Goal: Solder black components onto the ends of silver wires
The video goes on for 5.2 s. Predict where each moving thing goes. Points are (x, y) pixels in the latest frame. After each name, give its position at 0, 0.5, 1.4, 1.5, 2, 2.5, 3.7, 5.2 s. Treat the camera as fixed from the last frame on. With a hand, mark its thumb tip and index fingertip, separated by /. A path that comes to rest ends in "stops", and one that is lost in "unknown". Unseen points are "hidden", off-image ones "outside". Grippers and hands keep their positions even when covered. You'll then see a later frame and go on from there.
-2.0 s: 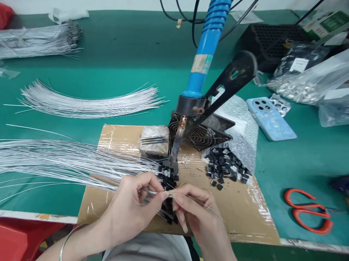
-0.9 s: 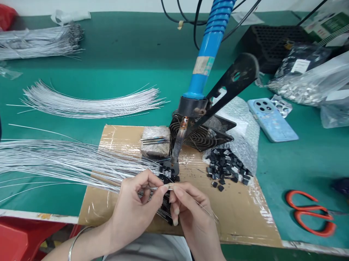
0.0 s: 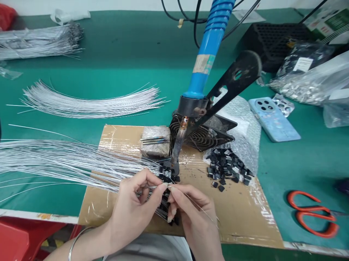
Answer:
thin solder wire: (196, 204) (199, 205) (198, 203) (197, 203) (198, 203) (249, 220) (211, 208) (206, 211)
silver wire leads: (151, 187) (152, 191) (152, 188) (152, 188) (153, 188) (151, 184) (154, 186) (153, 174)
small black component: hidden hidden hidden hidden hidden (221, 187) (173, 185) (170, 172)
left hand: (163, 183)/(161, 194) (162, 186)/(161, 199) (161, 183)/(163, 197) (161, 184)/(163, 197) (163, 183)/(164, 196) (161, 181)/(164, 186) (165, 184)/(166, 193) (163, 172)/(165, 179)
right hand: (174, 190)/(168, 193) (174, 190)/(171, 197) (176, 190)/(170, 192) (176, 189)/(170, 192) (178, 189)/(171, 189) (222, 190)/(226, 187) (178, 181)/(175, 181) (187, 183)/(189, 200)

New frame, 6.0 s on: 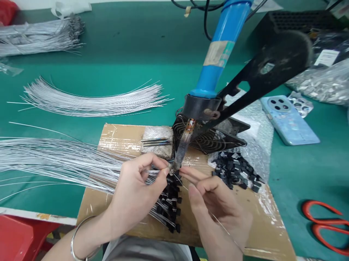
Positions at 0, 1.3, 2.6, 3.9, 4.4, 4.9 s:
right hand: (188, 185)/(193, 201) (186, 185)/(190, 200) (184, 186)/(188, 200) (183, 186)/(186, 199) (182, 185)/(185, 197) (182, 185)/(185, 196)

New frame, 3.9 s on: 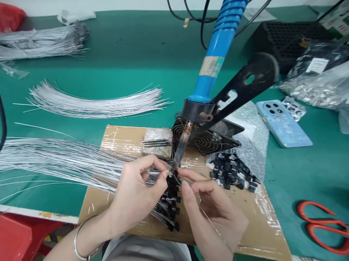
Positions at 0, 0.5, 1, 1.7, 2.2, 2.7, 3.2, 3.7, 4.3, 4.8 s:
thin solder wire: (206, 216) (205, 215) (205, 215) (205, 214) (205, 214) (205, 213) (205, 211) stops

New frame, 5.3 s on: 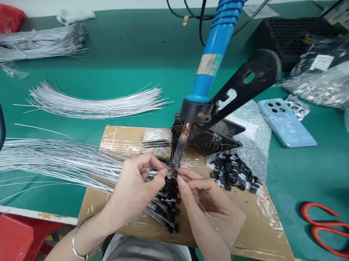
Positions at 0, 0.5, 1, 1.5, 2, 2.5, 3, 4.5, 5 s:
thin solder wire: (206, 212) (206, 213) (209, 215) hidden hidden hidden hidden (200, 219) (199, 218)
silver wire leads: (153, 173) (153, 173) (151, 175) (143, 181) hidden hidden hidden hidden hidden
small black component: (171, 173) (170, 174) (169, 176) (167, 179) hidden hidden hidden hidden hidden
silver wire leads: hidden hidden hidden hidden hidden (111, 107) (79, 156) (145, 194) (148, 196)
left hand: (168, 170)/(164, 176) (168, 171)/(164, 176) (165, 174)/(164, 181) (149, 177)/(156, 180) (130, 119)/(129, 120) (116, 104)/(117, 108) (114, 176)/(106, 180) (162, 194)/(158, 203) (165, 196)/(161, 206)
right hand: (179, 182)/(182, 191) (179, 181)/(181, 190) (187, 181)/(190, 191) (293, 199)/(258, 187) (278, 200)/(253, 197) (268, 193)/(247, 195) (210, 202)/(198, 205) (179, 196)/(166, 194) (169, 199)/(162, 197)

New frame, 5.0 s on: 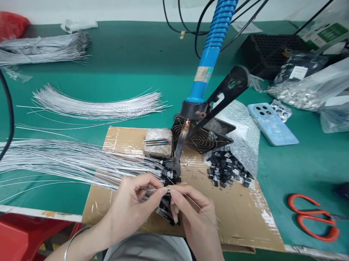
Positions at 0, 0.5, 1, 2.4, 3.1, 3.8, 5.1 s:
thin solder wire: (199, 207) (200, 205) (199, 205) (197, 204) (198, 205) (200, 204) (243, 220)
left hand: (167, 189)/(164, 199) (167, 194)/(163, 206) (164, 188)/(164, 200) (161, 183)/(163, 194) (161, 185)/(165, 198) (160, 185)/(164, 197) (162, 183)/(165, 189)
right hand: (171, 192)/(165, 191) (175, 194)/(171, 201) (175, 190)/(169, 195) (172, 189)/(166, 186) (172, 191)/(167, 192) (173, 189)/(167, 191) (213, 182)/(215, 184)

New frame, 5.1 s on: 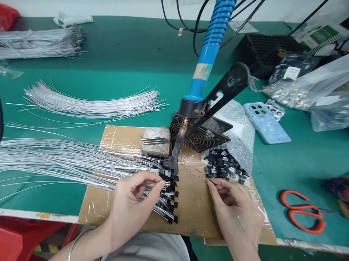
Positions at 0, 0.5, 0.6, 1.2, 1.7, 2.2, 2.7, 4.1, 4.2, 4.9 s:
thin solder wire: (238, 217) (246, 212) (242, 209) (208, 202) (207, 204) (205, 209) (205, 206) (207, 198) (207, 198) (206, 202)
silver wire leads: (149, 184) (148, 183) (149, 184) (151, 185) (151, 185) (153, 179) (154, 171) (154, 165) stops
small black component: (208, 179) (206, 183) (200, 184) (170, 184) (170, 184) (169, 177) (171, 170) (171, 164) stops
left hand: (160, 182)/(163, 188) (157, 181)/(159, 188) (157, 180)/(160, 188) (164, 182)/(167, 192) (164, 182)/(166, 193) (164, 178)/(166, 186) (166, 170)/(167, 177) (166, 164)/(167, 171) stops
right hand: (210, 180)/(211, 182) (208, 184)/(210, 184) (201, 183)/(205, 182) (173, 181)/(173, 183) (173, 181)/(172, 183) (196, 183)/(186, 178) (187, 181)/(190, 196) (185, 175)/(189, 187) (184, 175)/(189, 188) (183, 178)/(187, 190)

